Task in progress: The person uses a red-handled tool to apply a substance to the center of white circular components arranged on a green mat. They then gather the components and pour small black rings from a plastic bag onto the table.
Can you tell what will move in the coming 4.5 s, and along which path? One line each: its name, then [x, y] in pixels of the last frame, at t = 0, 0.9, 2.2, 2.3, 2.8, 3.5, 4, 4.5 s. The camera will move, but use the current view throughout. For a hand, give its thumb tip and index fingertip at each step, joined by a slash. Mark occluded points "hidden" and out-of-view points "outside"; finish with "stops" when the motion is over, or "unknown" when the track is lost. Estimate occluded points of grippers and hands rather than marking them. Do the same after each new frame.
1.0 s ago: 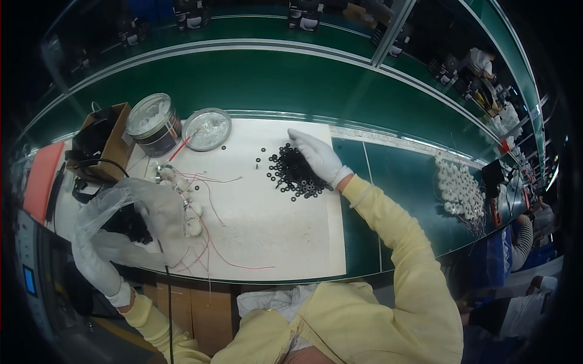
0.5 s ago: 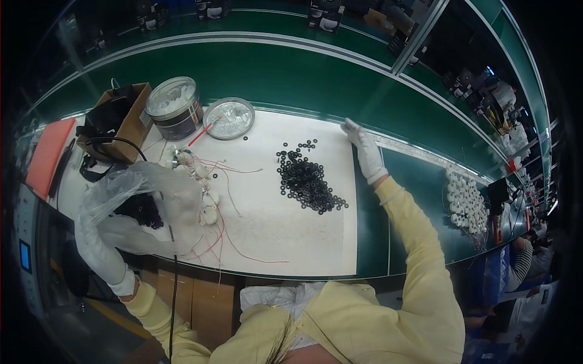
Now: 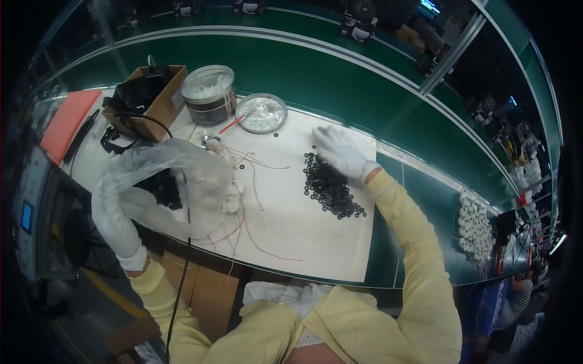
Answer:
clear plastic bag of black rings: [166, 189] [143, 199] [139, 197] [138, 199] [93, 154] [53, 112] [79, 108] [79, 108]
pile of small black rings: [331, 187] [306, 205] [306, 205] [306, 205] [314, 199] [328, 186] stops
left hand: [105, 181]/[113, 164] [87, 186]/[98, 162] [87, 181]/[98, 159] [89, 181]/[98, 160] [50, 89]/[60, 77] unknown
right hand: [318, 154]/[314, 132] [304, 147]/[288, 140] [260, 169]/[249, 167] [263, 174]/[252, 171] [329, 185]/[316, 181] [424, 177]/[416, 167] [409, 174]/[400, 161] [390, 254]/[346, 236]

